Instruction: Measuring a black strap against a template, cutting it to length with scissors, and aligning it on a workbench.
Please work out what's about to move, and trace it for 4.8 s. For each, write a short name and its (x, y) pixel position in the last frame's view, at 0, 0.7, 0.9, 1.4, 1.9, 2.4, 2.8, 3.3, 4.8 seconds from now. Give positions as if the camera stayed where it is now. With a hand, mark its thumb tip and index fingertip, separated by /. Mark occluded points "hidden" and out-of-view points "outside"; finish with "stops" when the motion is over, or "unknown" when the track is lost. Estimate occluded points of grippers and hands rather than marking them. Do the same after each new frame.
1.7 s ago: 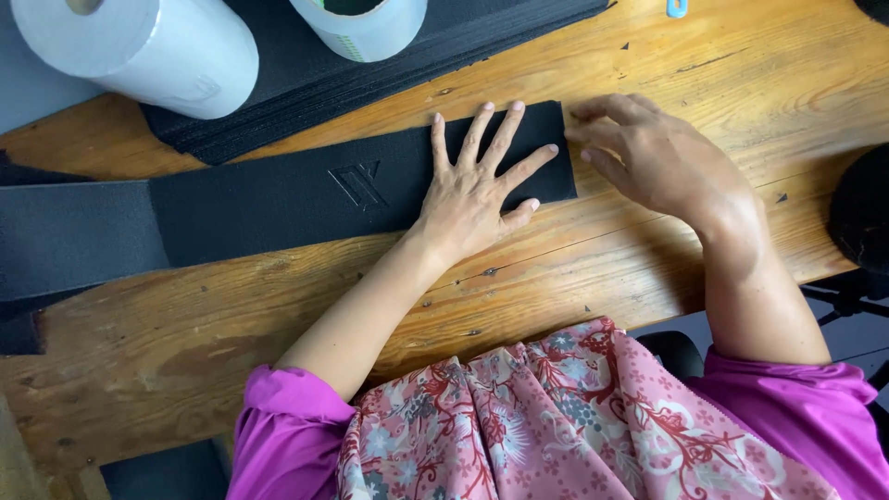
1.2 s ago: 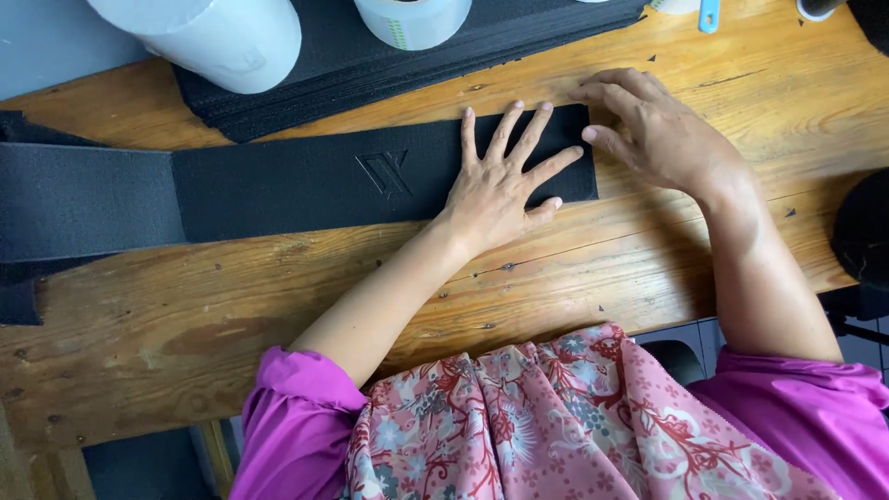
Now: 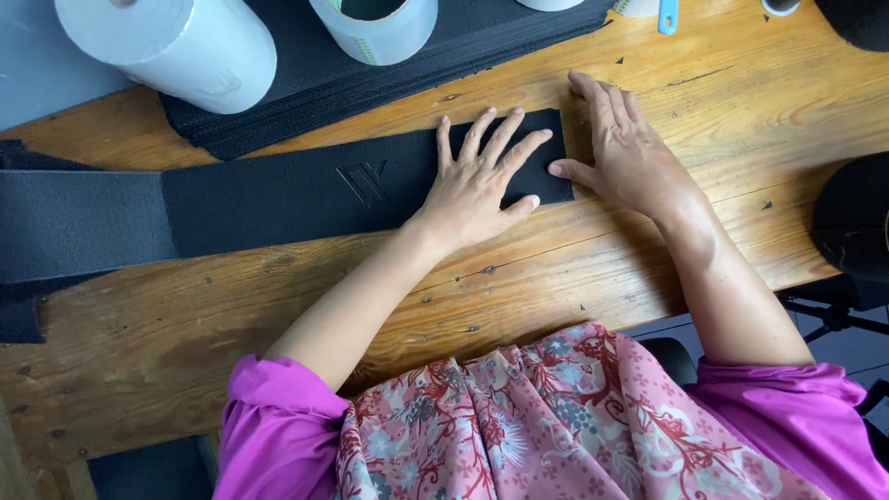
long black strap, partly rolled: (83, 222) (102, 221) (103, 220) (105, 219) (110, 217) (106, 220) (110, 219) (112, 219) (99, 215)
left hand: (535, 201)/(547, 133) (536, 125)/(525, 100) (533, 83)/(526, 105) (542, 100)/(547, 102) (535, 100)/(552, 107) (528, 106)/(541, 122) (543, 123)/(553, 114) (543, 118)/(548, 82) (550, 129)/(527, 100)
right hand: (551, 166)/(575, 74) (550, 166)/(577, 70) (551, 166)/(576, 72) (549, 163)/(570, 84) (551, 166)/(568, 82) (551, 167)/(569, 81) (551, 166)/(573, 81) (551, 163)/(576, 145) (552, 146)/(570, 157)

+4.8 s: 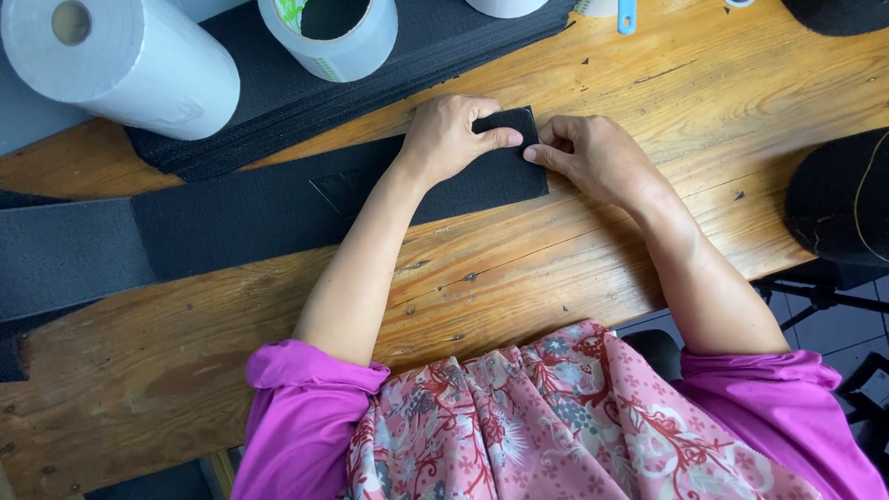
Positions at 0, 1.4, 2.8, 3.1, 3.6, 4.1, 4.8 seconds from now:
black template strip with cut-out logo: (338, 194) (337, 193) (337, 193) (337, 193) (336, 193) (379, 191) (420, 193)
long black strap, partly rolled: (69, 256) (70, 253) (64, 256) (62, 258) (61, 258) (36, 267) (39, 285)
left hand: (523, 138)/(499, 108) (523, 137)/(498, 103) (526, 135)/(471, 138) (525, 133)/(471, 139) (526, 133)/(472, 139) (486, 151)/(431, 126) (380, 192)/(365, 157)
right hand: (526, 154)/(545, 164) (530, 150)/(546, 159) (527, 151)/(539, 156) (531, 151)/(538, 155) (524, 152)/(536, 155) (537, 143)/(561, 160) (608, 141)/(636, 162)

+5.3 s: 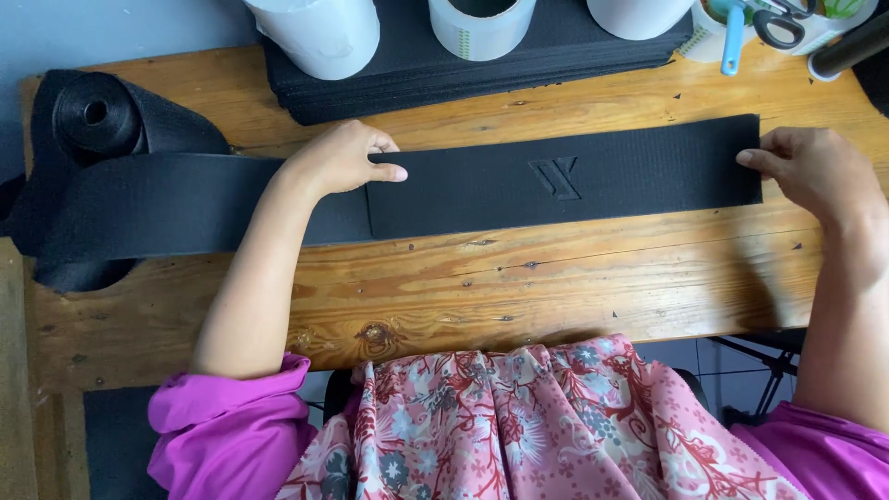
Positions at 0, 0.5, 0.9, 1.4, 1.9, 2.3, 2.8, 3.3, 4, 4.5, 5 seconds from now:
black template strip with cut-out logo: (563, 178) (616, 179) (620, 177) (620, 179) (620, 180) (617, 176) (597, 172) (583, 173) stops
long black strap, partly rolled: (160, 204) (197, 226) (204, 227) (203, 227) (202, 224) (200, 226) (193, 242) (191, 218) stops
left hand: (403, 176)/(397, 161) (423, 186)/(426, 157) (429, 184)/(430, 165) (427, 182)/(429, 163) (431, 181)/(432, 168) (430, 183)/(432, 165) (411, 186)/(416, 176) (411, 182)/(449, 155) (599, 241)/(622, 189) stops
right hand: (742, 154)/(759, 175) (795, 147)/(827, 163) (801, 145)/(833, 160) (802, 147)/(833, 162) (800, 152)/(826, 146) (796, 146)/(821, 143) (775, 134)/(799, 130) (761, 133)/(785, 132) (764, 135)/(787, 133) (763, 135)/(790, 128) (610, 87)/(624, 43)

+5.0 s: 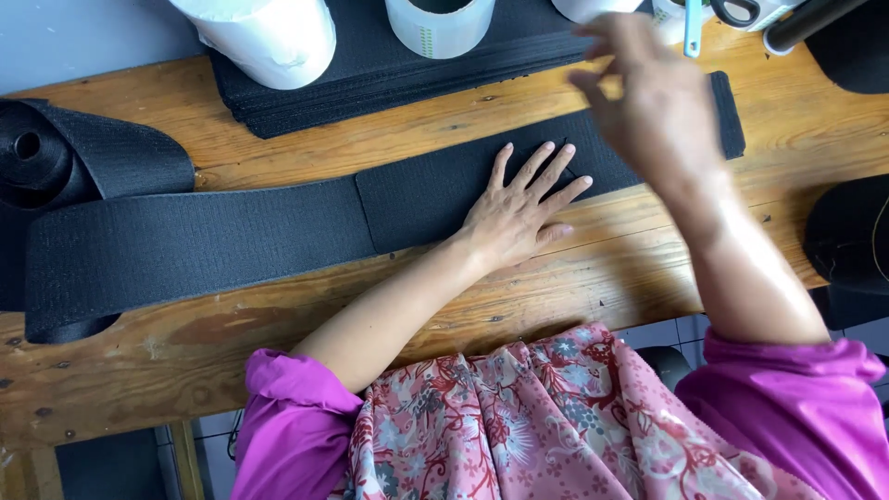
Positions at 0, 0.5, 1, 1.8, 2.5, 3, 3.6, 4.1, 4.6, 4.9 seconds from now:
black template strip with cut-out logo: (553, 160) (553, 160) (553, 160) (553, 160) (553, 160) (553, 160) (553, 160) (545, 165) (562, 162) (593, 160)
long black strap, partly rolled: (149, 250) (149, 250) (149, 250) (149, 250) (149, 250) (149, 250) (149, 250) (143, 255) (155, 249) (180, 248)
clear tape roll with green core: (439, 17) (443, 17) (683, 123) (723, 111) (703, 111) (703, 111) (703, 111) (703, 111) (718, 111) (749, 107)
left hand: (570, 230)/(591, 178) (571, 230)/(586, 179) (569, 231)/(590, 180) (568, 231)/(590, 178) (568, 229)/(589, 178) (563, 231)/(564, 188) (518, 228)/(531, 186) (385, 265)/(379, 194) (396, 257)/(395, 195) (424, 255)/(426, 191)
right hand: (571, 79)/(581, 33) (467, 49)/(480, 15) (679, 183)/(713, 154) (700, 163)/(742, 143) (683, 174)/(734, 128) (568, 177)/(566, 124) (556, 188)/(558, 131) (555, 186)/(557, 131) (572, 185)/(573, 127) (601, 182)/(602, 124)

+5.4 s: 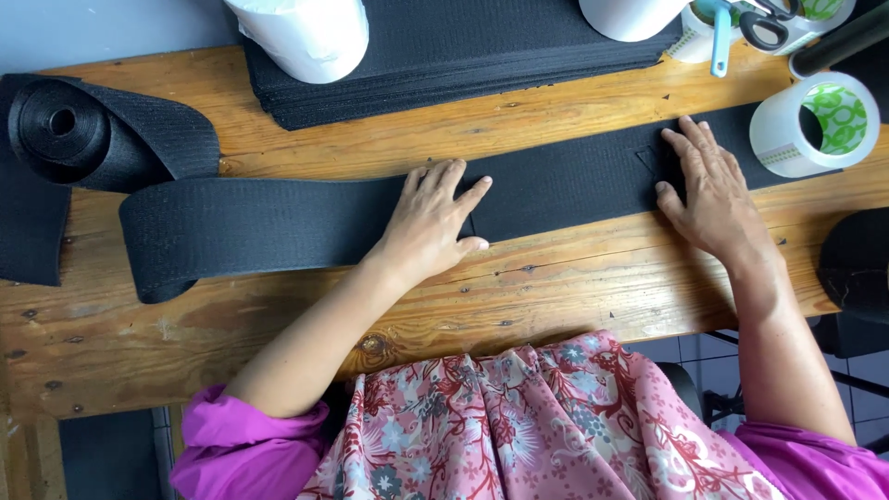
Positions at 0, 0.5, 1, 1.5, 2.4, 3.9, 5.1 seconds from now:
long black strap, partly rolled: (229, 226) (236, 228) (235, 228) (228, 231) (248, 245) (248, 244) (233, 257)
left hand: (485, 243)/(487, 179) (494, 243)/(495, 179) (490, 246)/(489, 166) (414, 203)/(421, 154) (448, 189)/(459, 157) (471, 170)/(466, 176) (452, 179)/(449, 179)
right hand: (662, 190)/(668, 134) (667, 189)/(675, 130) (512, 252)/(505, 200) (518, 244)/(503, 201) (517, 246)/(502, 201) (517, 244)/(502, 200) (501, 247)/(483, 205)

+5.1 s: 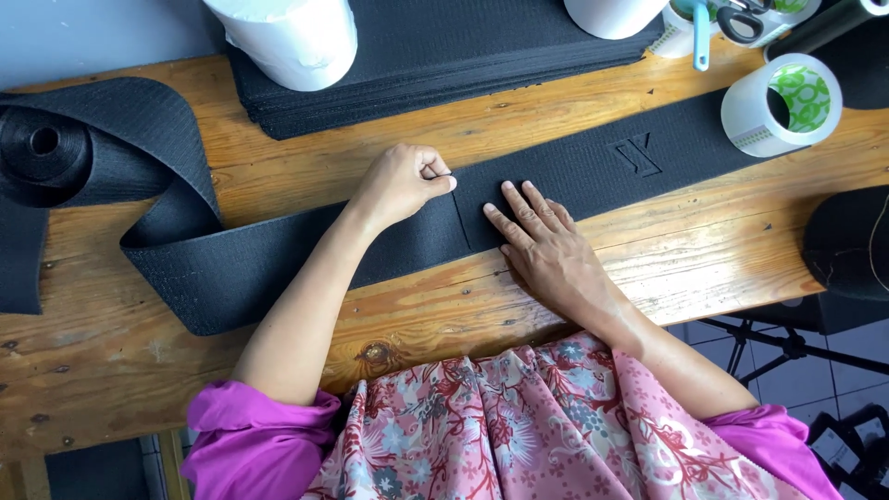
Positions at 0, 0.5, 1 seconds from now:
right hand: (504, 250)/(484, 209) (582, 156)/(570, 138) outside

